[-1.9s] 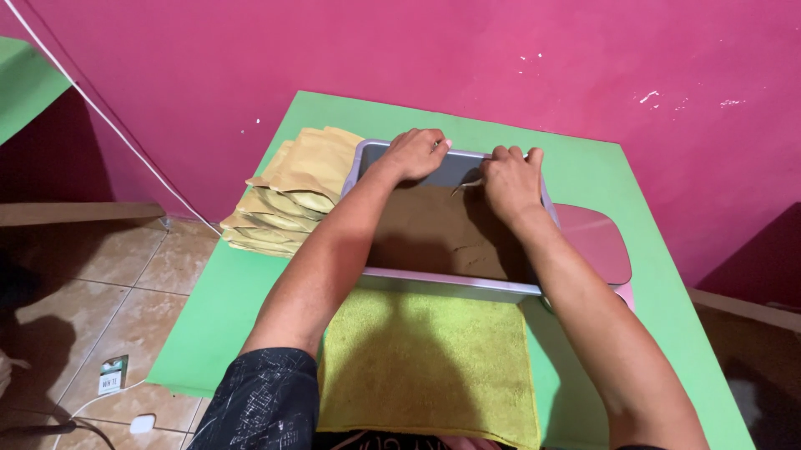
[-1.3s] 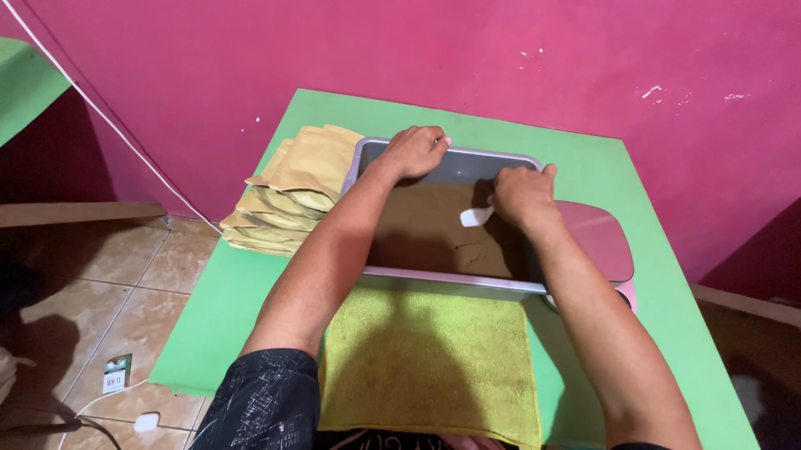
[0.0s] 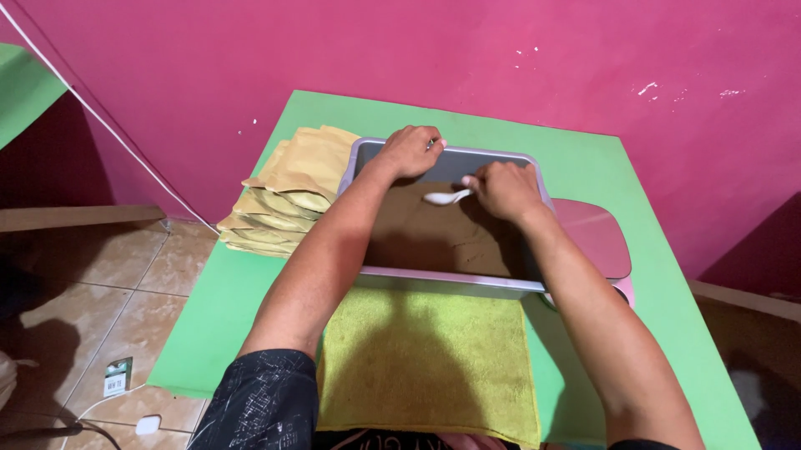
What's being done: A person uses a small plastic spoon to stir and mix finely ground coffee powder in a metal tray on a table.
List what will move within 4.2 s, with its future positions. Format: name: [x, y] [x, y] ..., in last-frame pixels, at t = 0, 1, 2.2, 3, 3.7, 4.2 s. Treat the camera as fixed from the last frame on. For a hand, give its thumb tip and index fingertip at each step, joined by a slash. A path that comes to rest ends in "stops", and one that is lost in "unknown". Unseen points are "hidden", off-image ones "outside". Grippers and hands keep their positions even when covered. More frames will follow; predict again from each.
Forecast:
small white plastic spoon: [454, 196] [450, 190] [461, 187] [457, 191] [451, 218] [447, 217]
right hand: [465, 181]/[477, 194] [461, 177]/[471, 183] [470, 181]/[480, 175] [467, 183]/[476, 181] [455, 199]/[466, 202] [447, 203]/[457, 208]

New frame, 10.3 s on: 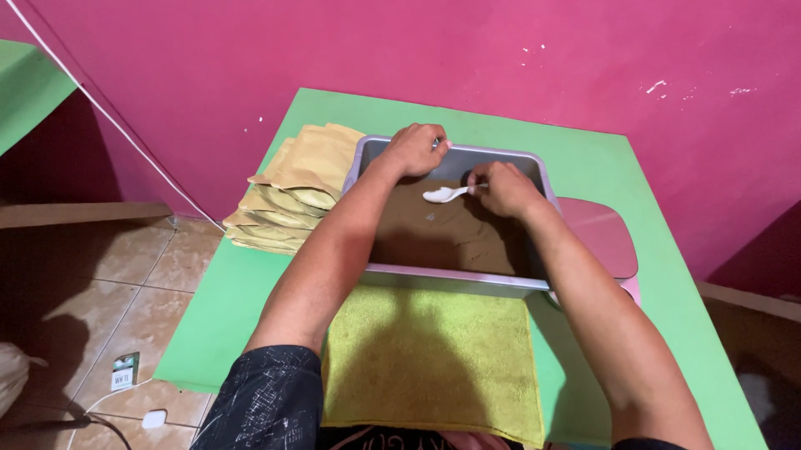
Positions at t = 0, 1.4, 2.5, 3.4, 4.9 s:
small white plastic spoon: [456, 193] [461, 192] [449, 218] [461, 202] [445, 209]
right hand: [470, 192]/[471, 191] [475, 187]/[477, 190] [464, 212]/[457, 214] [472, 200]/[471, 202] [464, 205]/[460, 207]

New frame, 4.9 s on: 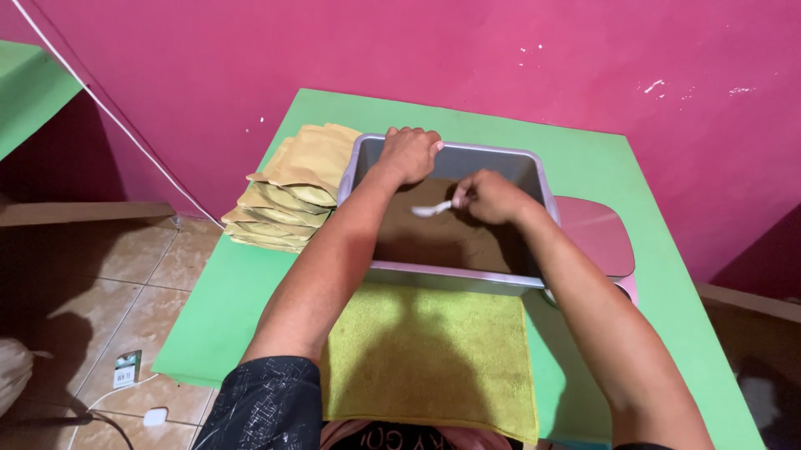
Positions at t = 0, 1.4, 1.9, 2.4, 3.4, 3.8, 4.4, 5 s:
small white plastic spoon: [441, 207] [448, 197] [442, 211] [454, 193] [458, 193] [455, 201] [456, 187] [444, 193]
right hand: [460, 203]/[455, 205] [460, 195]/[461, 197] [459, 203]/[457, 203] [466, 193]/[467, 194] [468, 191]/[469, 194] [471, 194]/[466, 198] [467, 186]/[464, 187] [460, 192]/[456, 193]

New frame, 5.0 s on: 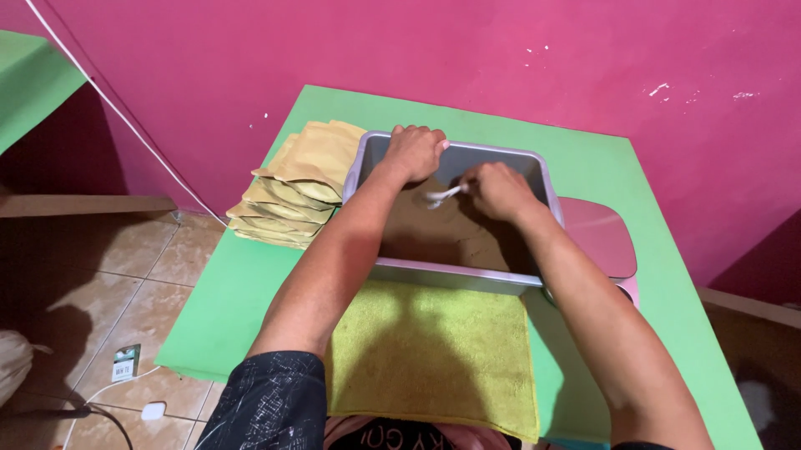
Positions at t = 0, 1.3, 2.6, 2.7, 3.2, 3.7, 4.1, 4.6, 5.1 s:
small white plastic spoon: [449, 193] [445, 200] [444, 209] [456, 205] [466, 187] [434, 207] [433, 212] [455, 201] [453, 190]
right hand: [465, 191]/[461, 193] [457, 195]/[455, 197] [460, 199]/[454, 198] [468, 199]/[464, 199] [472, 184]/[471, 185] [454, 198]/[449, 198] [450, 198]/[444, 199] [465, 195]/[460, 198] [468, 185]/[465, 185]

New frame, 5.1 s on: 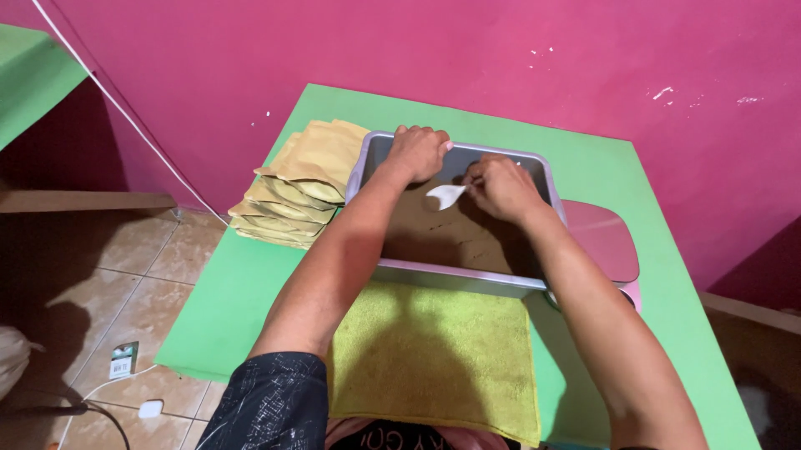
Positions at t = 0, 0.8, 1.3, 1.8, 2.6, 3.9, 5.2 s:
small white plastic spoon: [456, 191] [472, 201] [437, 220] [458, 207] [453, 214] [456, 201] [455, 200]
right hand: [471, 186]/[468, 186] [476, 200]/[476, 199] [451, 212]/[441, 212] [462, 203]/[459, 202] [461, 208]/[460, 207] [461, 186]/[464, 190] [461, 177]/[464, 184]

